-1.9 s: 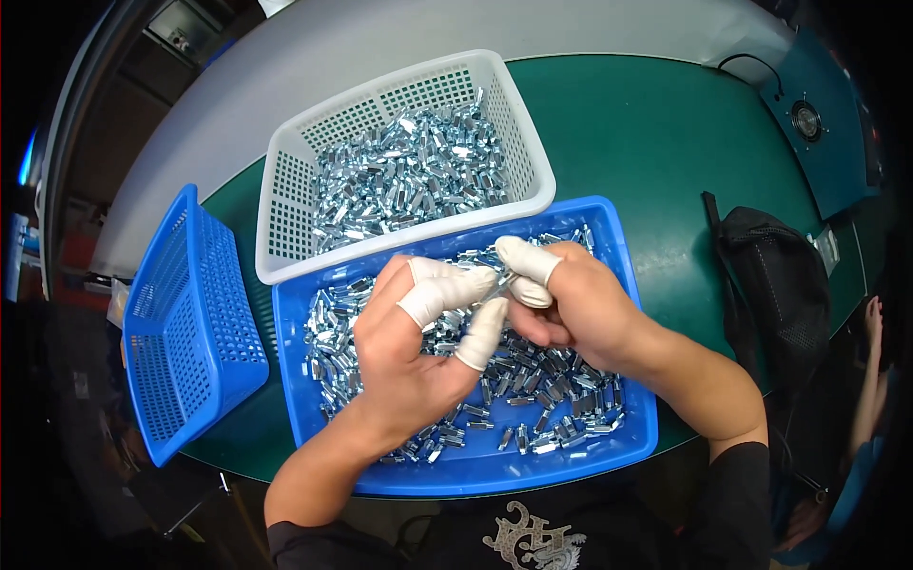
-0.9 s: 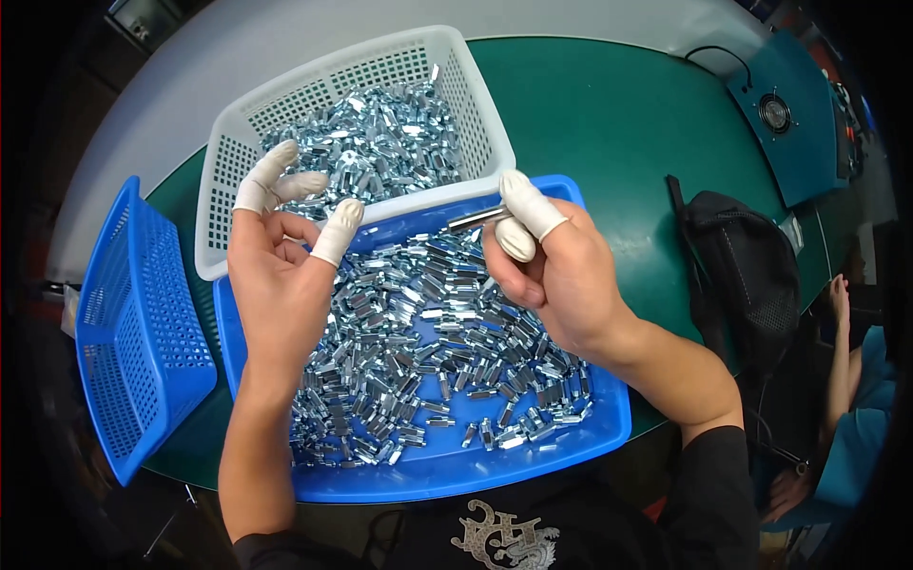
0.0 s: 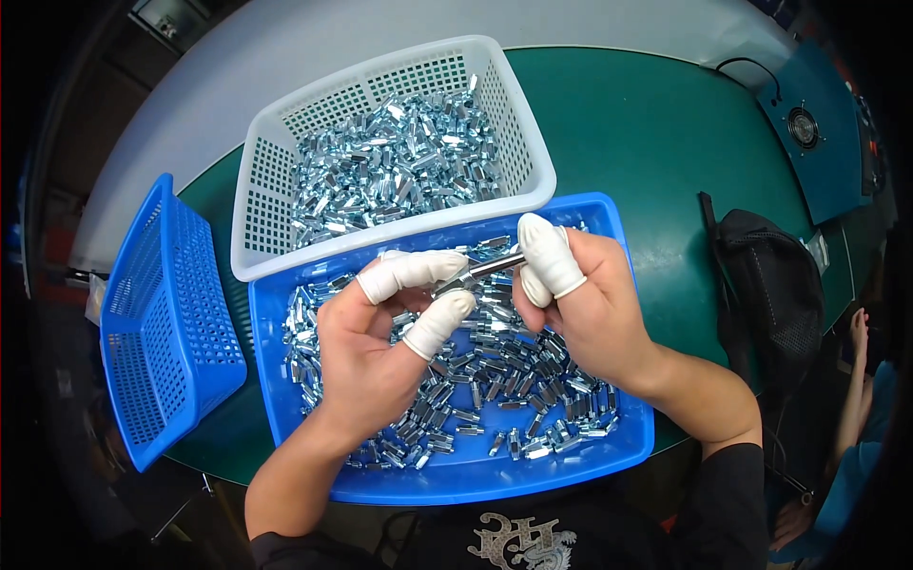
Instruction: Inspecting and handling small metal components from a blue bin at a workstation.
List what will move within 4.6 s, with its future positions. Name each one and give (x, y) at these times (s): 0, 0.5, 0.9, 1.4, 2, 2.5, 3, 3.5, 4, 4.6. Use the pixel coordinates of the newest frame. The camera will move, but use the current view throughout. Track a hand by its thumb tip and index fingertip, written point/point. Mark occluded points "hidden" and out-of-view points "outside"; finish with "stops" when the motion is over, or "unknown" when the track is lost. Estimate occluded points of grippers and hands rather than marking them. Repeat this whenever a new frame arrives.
steel gauge pin: (499, 264) (503, 292) (512, 261) (527, 242) (511, 246) (499, 276) (504, 284) (516, 251) (527, 220) (512, 237)
small silver hex fitting: (452, 284) (486, 301) (479, 280) hidden hidden hidden hidden hidden hidden hidden
small silver hex fitting: hidden hidden hidden hidden (467, 264) (459, 286) (489, 293) (505, 316) hidden hidden
left hand: (461, 305)/(453, 263) (489, 315)/(482, 288) (462, 291)/(461, 266) (461, 291)/(462, 263) (472, 286)/(464, 261) (458, 299)/(460, 269) (484, 302)/(484, 284) (511, 313)/(505, 282) (442, 263)/(442, 231) (441, 266)/(447, 231)
right hand: (536, 226)/(529, 300) (510, 258)/(511, 326) (525, 224)/(548, 308) (558, 201)/(549, 276) (554, 205)/(539, 286) (530, 243)/(534, 311) (507, 250)/(517, 328) (510, 262)/(495, 325) (563, 184)/(565, 267) (552, 195)/(545, 277)

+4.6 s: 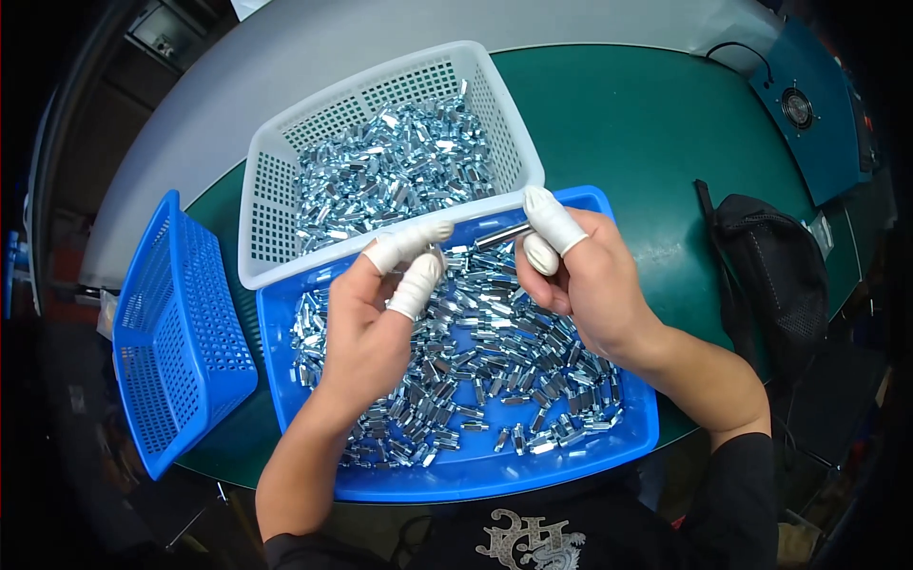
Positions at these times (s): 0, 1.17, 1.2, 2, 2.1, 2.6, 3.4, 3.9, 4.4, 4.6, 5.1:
steel gauge pin: (504, 235) (507, 225) (505, 226) (499, 241) (494, 250) (492, 279) (506, 239) (498, 241) (496, 239) (506, 232) (516, 240)
small silver hex fitting: (435, 254) (378, 210) (365, 199) hidden hidden hidden hidden hidden hidden hidden hidden
small silver hex fitting: hidden hidden hidden (446, 258) (446, 265) (473, 288) hidden hidden hidden hidden hidden
left hand: (438, 267)/(443, 234) (410, 239)/(401, 218) (386, 213)/(374, 191) (439, 279)/(436, 248) (443, 285)/(442, 249) (466, 306)/(461, 277) (407, 229)/(374, 181) (511, 339)/(497, 319) (498, 323)/(489, 301) (472, 295)/(468, 266) (476, 273)/(473, 236)
right hand: (540, 192)/(538, 273) (526, 203)/(545, 286) (530, 196)/(545, 280) (536, 199)/(533, 283) (532, 207)/(530, 288) (506, 238)/(514, 312) (537, 200)/(545, 278) (533, 204)/(531, 277) (530, 201)/(528, 279) (543, 191)/(537, 276) (550, 196)/(537, 260)

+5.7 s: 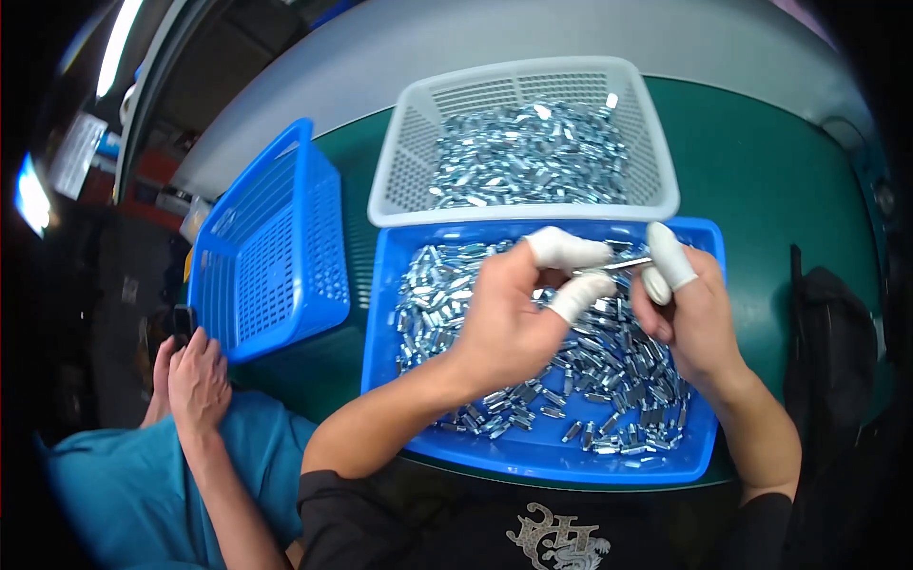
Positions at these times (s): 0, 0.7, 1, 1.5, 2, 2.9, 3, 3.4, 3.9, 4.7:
steel gauge pin: (631, 264) (628, 274) (629, 268) (644, 247) (658, 227) (641, 242) (635, 244) (628, 257) (615, 276) (636, 255)
small silver hex fitting: (593, 271) (600, 279) (603, 272) (624, 281) hidden hidden hidden hidden hidden hidden
small silver hex fitting: hidden hidden hidden hidden hidden (569, 245) (562, 238) (581, 265) (589, 283) (623, 285)
left hand: (598, 285)/(602, 256) (604, 290)/(608, 265) (602, 288)/(599, 241) (622, 288)/(623, 259) (587, 268)/(591, 240) (571, 262)/(576, 225) (567, 257)/(560, 223) (579, 285)/(574, 254) (588, 304)/(583, 275) (620, 296)/(618, 270)
right hand: (660, 229)/(647, 302) (646, 241)/(633, 312) (645, 239)/(628, 302) (627, 256)/(630, 319) (691, 206)/(679, 276) (674, 214)/(658, 284) (672, 215)/(653, 282) (662, 228)/(642, 293) (622, 250)/(623, 318) (630, 251)/(620, 308)

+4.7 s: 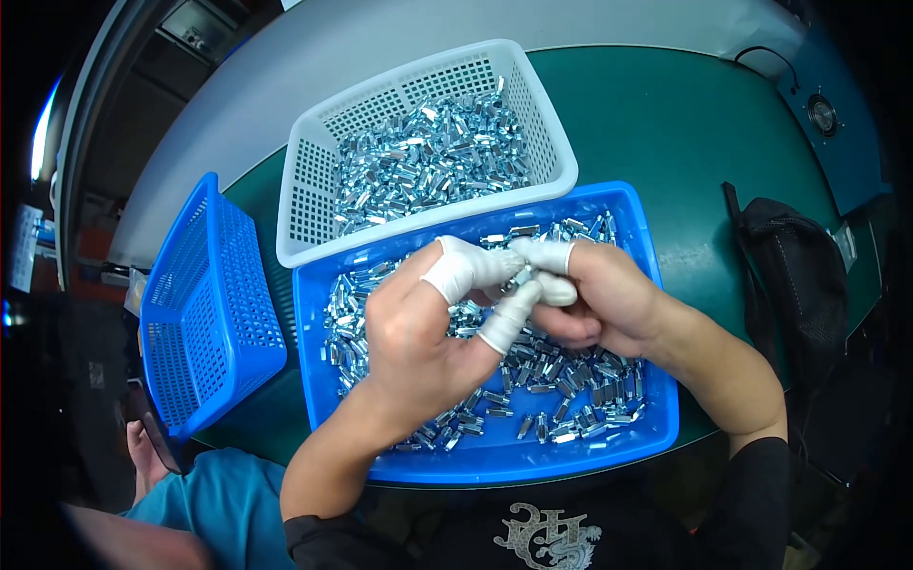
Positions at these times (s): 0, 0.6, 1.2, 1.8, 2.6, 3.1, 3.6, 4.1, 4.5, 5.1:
steel gauge pin: (534, 240) (548, 218) (533, 228) (516, 253) (517, 258) (510, 266) (520, 254) (532, 232) (540, 216) (538, 223)
small silver hex fitting: hidden hidden (493, 262) (478, 268) (484, 270) (481, 280) (496, 264) (516, 283) (372, 189) hidden
left hand: (525, 286)/(511, 262) (493, 277)/(505, 248) (489, 280)/(488, 248) (483, 280)/(487, 246) (481, 282)/(492, 256) (492, 293)/(493, 261) (506, 285)/(490, 268) (525, 298)/(508, 270) (390, 202)/(375, 174) (505, 284)/(507, 263)
right hand: (530, 236)/(531, 298) (581, 184)/(584, 255) (574, 186)/(568, 264) (542, 219)/(551, 297) (544, 223)/(550, 298) (531, 237)/(542, 296) (534, 213)/(551, 299) (523, 253)/(515, 316) (569, 177)/(581, 257) (571, 179)/(576, 261)

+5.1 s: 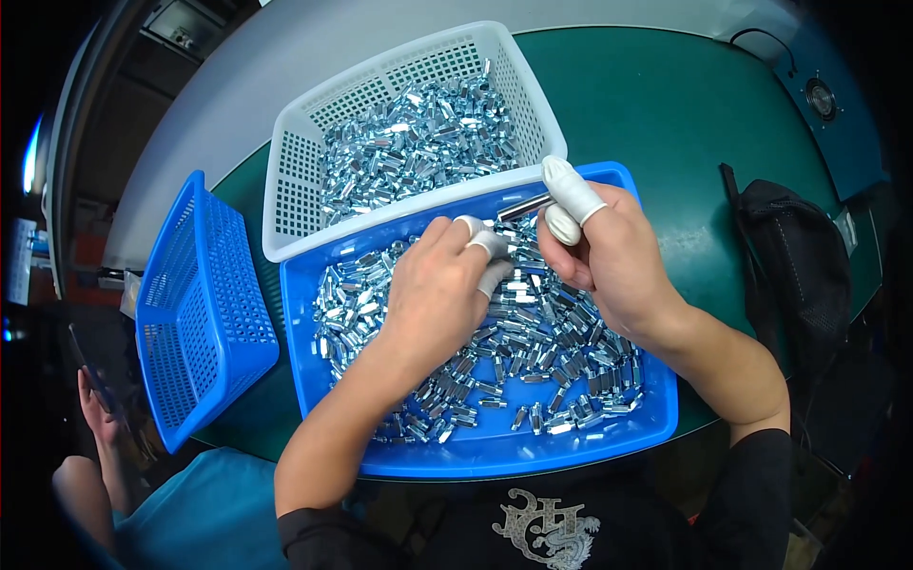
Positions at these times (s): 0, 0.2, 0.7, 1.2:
steel gauge pin: (525, 207) (522, 204) (510, 222) (509, 230)
small silver hex fitting: hidden (480, 234) (473, 240) (435, 232)
left hand: (495, 271)/(497, 249) (482, 255)/(474, 232) (470, 259)/(474, 228) (445, 249)/(428, 219)
right hand: (558, 160)/(566, 245) (557, 163)/(557, 242) (538, 190)/(542, 265) (539, 187)/(542, 265)

